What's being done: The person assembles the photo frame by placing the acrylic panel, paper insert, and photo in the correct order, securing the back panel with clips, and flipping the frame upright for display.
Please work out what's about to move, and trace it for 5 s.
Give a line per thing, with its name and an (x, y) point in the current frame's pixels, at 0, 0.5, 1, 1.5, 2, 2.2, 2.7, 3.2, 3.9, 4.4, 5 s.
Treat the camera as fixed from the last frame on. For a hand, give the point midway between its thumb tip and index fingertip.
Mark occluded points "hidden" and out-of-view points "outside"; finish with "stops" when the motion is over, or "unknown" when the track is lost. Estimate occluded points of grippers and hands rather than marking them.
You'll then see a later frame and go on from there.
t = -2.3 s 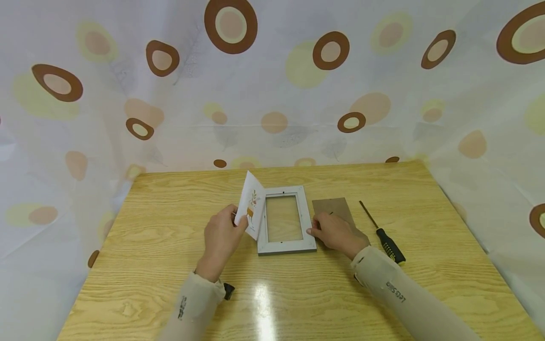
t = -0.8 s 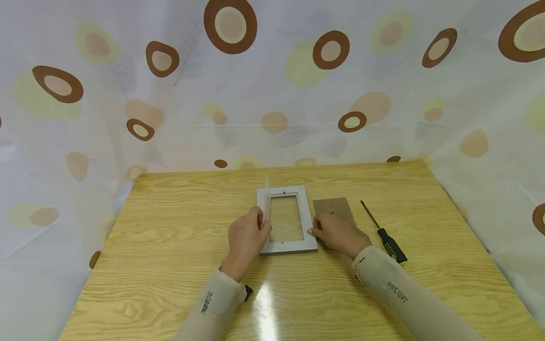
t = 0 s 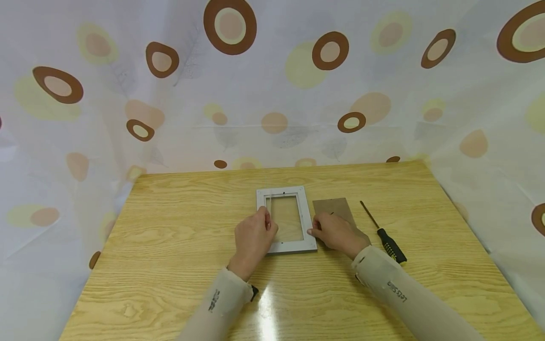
printed photo with white back: (270, 209) (274, 210) (277, 211) (281, 214) (287, 215) stops
left hand: (275, 222) (282, 218) (287, 213) (293, 217) (301, 220) (303, 221) (302, 220) (295, 222) stops

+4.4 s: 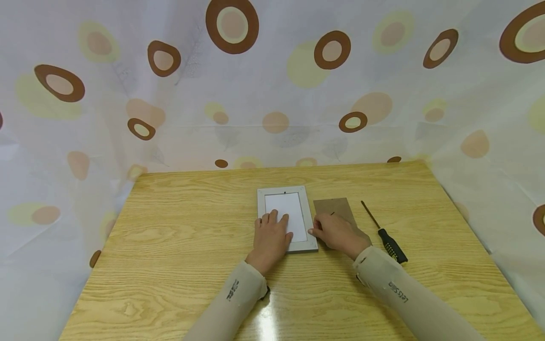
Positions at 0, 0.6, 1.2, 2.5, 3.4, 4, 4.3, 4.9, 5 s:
left hand: (296, 222) (296, 222) (295, 220) (281, 224) (278, 230) stops

